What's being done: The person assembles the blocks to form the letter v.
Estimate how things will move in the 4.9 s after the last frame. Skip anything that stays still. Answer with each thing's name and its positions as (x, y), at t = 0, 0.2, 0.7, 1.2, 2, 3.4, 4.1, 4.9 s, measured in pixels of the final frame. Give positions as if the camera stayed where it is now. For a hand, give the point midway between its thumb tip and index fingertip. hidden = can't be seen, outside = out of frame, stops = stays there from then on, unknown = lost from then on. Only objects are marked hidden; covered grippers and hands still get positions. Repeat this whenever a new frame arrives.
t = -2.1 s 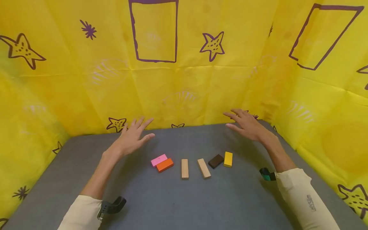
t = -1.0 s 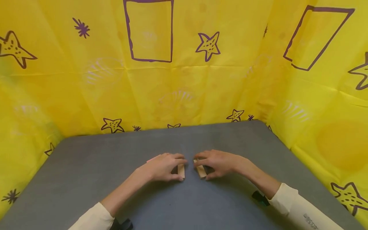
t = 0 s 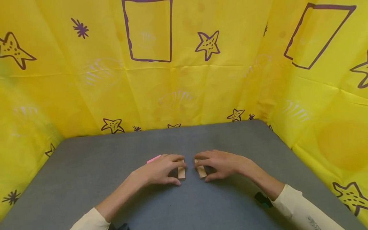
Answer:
left hand: (181, 177) (181, 182) (179, 188) (186, 186) unknown

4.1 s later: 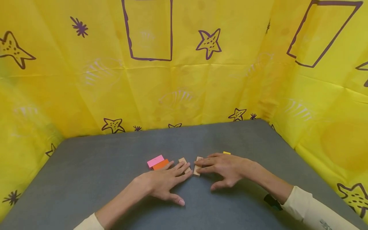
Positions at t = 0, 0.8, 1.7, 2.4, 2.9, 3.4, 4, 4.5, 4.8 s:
yellow block: (227, 154) (227, 154) (227, 154) (227, 154) (227, 154) (227, 154) (224, 161) stops
right hand: (201, 181) (201, 181) (204, 152) (206, 151) (208, 153) (209, 157) (219, 162) (222, 164) (222, 164)

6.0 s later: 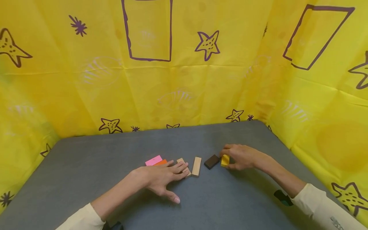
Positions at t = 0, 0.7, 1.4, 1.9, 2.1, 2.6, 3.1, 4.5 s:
yellow block: (225, 160) (223, 153) (216, 147) (207, 145) (205, 145) (201, 147) (200, 151) (200, 152)
right hand: (223, 164) (220, 156) (213, 150) (205, 148) (202, 148) (198, 150) (196, 154) (197, 156)

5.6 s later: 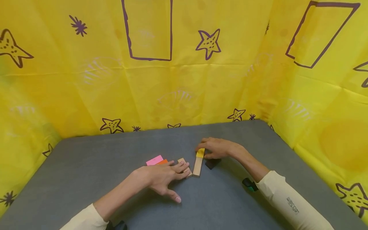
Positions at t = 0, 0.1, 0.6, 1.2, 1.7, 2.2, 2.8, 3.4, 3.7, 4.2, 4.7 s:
right hand: (198, 156) (198, 156) (198, 156) (198, 157) (198, 157) (198, 157) (198, 156) (198, 155) (200, 155) (209, 160) (207, 165)

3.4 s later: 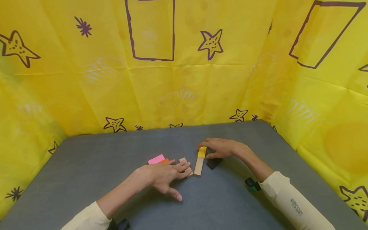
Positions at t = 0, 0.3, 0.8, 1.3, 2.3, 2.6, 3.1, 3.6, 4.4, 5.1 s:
dark brown block: (214, 162) (214, 162) (214, 162) (214, 162) (213, 162) (213, 162) (215, 160) (217, 152) (209, 139) (205, 140)
right hand: (200, 155) (202, 154) (210, 160) (208, 165) (207, 165) (208, 167) (211, 163) (213, 156) (205, 143) (201, 142)

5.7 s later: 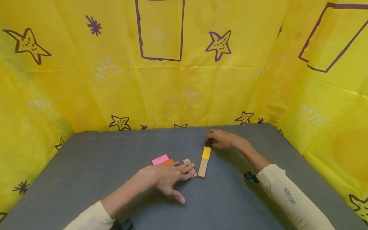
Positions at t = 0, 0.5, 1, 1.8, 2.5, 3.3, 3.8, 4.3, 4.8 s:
right hand: (207, 144) (207, 145) (206, 146) (206, 147) (208, 145) (216, 151) stops

